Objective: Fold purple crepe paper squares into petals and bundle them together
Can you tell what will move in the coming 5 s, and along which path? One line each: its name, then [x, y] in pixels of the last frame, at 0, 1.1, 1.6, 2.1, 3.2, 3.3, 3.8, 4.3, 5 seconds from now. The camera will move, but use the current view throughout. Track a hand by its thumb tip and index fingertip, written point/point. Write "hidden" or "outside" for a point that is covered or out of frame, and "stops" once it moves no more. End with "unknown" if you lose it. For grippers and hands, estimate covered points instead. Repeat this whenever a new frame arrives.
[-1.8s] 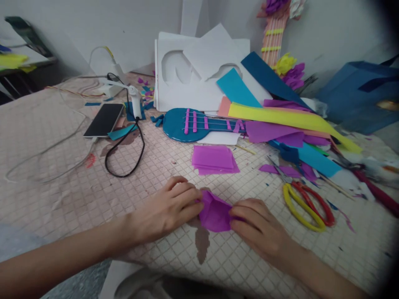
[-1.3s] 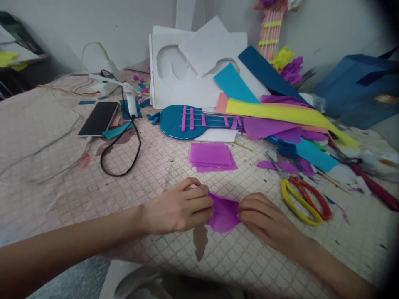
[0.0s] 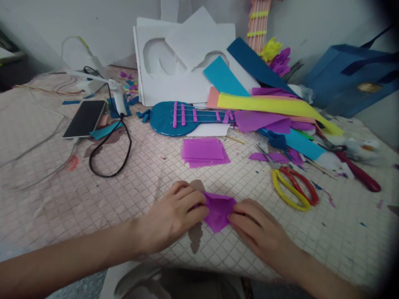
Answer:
left hand: [203, 214]/[208, 218] [202, 208]/[201, 212] [206, 210]/[201, 211] [205, 209]/[199, 210] [206, 209]/[201, 209] [206, 208]/[202, 208] [206, 209]/[203, 209] [206, 208]/[201, 210] [200, 207]/[203, 208]
right hand: [238, 224]/[227, 224] [233, 215]/[233, 222] [232, 216]/[232, 222] [230, 212]/[231, 220] [229, 212]/[230, 220] [229, 212]/[230, 220] [229, 213]/[230, 220] [230, 214]/[231, 220] [231, 214]/[228, 216]

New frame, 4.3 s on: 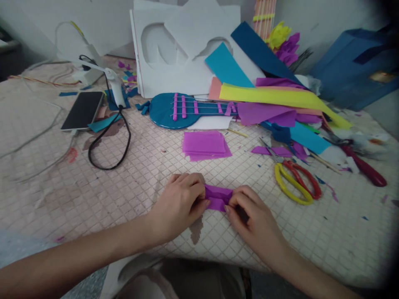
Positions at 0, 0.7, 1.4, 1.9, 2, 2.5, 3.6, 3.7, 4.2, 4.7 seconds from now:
left hand: [207, 201]/[201, 203] [201, 200]/[204, 200] [213, 206]/[208, 201] [199, 203]/[205, 199] [197, 203]/[205, 192] [201, 201]/[214, 195] [209, 203]/[213, 203] [210, 201]/[213, 203] [208, 189]/[207, 194] [207, 185]/[203, 190]
right hand: [230, 207]/[231, 213] [232, 207]/[229, 208] [225, 208]/[224, 207] [235, 208]/[228, 209] [236, 208]/[229, 201] [233, 213]/[221, 199] [228, 214]/[220, 203] [231, 210]/[222, 204] [232, 193]/[229, 197] [230, 189]/[230, 194]

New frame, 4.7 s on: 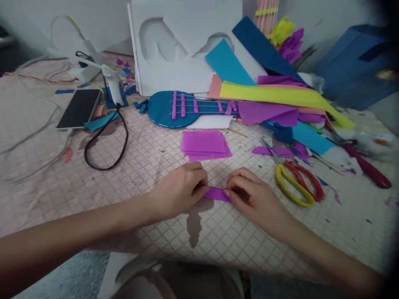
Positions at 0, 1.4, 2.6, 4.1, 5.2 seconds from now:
folded purple crepe paper: [216, 194] [212, 185] [213, 174] [220, 169] [285, 150]
left hand: [206, 187]/[203, 192] [215, 191]/[215, 179] [214, 181]/[213, 168] [209, 164]/[209, 168] [280, 147]/[275, 149]
right hand: [230, 191]/[230, 196] [228, 189]/[225, 189] [224, 176]/[225, 182] [239, 170]/[236, 184] [313, 153]/[303, 160]

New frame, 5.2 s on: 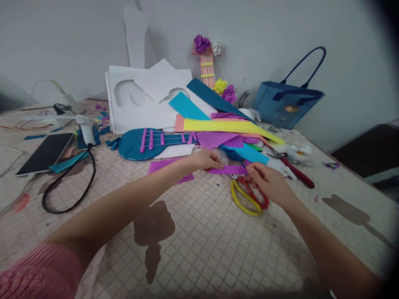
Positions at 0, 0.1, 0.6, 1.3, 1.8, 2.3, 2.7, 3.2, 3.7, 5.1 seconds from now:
scissors with yellow and red handles: [246, 188] [246, 188] [244, 188] [267, 200] [252, 195] [242, 193] [242, 193] [243, 193] stops
right hand: [248, 170]/[247, 175] [245, 178]/[250, 179] [241, 191]/[245, 182] [268, 208]/[278, 197] [255, 202]/[259, 190] [246, 198]/[245, 186] [245, 198]/[245, 186] [246, 200]/[245, 186] [247, 178]/[230, 168] [190, 173]/[182, 174]

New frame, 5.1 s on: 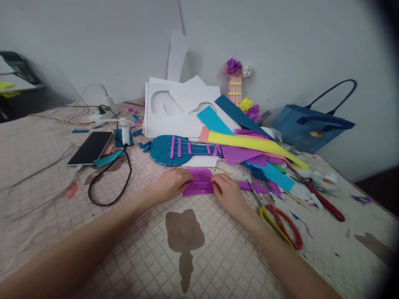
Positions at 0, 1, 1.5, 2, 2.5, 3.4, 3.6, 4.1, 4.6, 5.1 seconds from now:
purple crepe paper square: [200, 180] [203, 181] [201, 183] [202, 185] [203, 184] [203, 210] [199, 227] [199, 223] stops
right hand: [217, 185]/[210, 185] [213, 189]/[210, 192] [212, 189]/[209, 192] [209, 194]/[207, 186] [217, 198]/[212, 200] [220, 223]/[212, 224] [221, 243]/[210, 246] [211, 237]/[209, 241] [208, 235]/[211, 240] [208, 234]/[211, 239]

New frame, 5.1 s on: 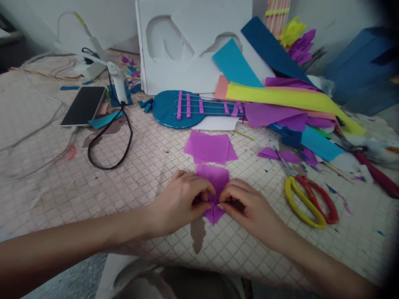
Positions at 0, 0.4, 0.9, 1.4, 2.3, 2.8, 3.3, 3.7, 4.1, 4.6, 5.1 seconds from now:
left hand: [206, 203]/[212, 199] [206, 202]/[212, 198] [204, 201]/[211, 195] [203, 201]/[212, 194] [204, 199]/[213, 187] [203, 234]/[212, 216] [201, 251]/[213, 224] [194, 254]/[209, 233] [193, 249]/[194, 207] [203, 238]/[216, 223] [210, 254]/[219, 223]
right hand: [222, 202]/[225, 208] [221, 202]/[224, 209] [219, 201]/[221, 207] [221, 200]/[221, 201] [223, 208]/[210, 204] stops

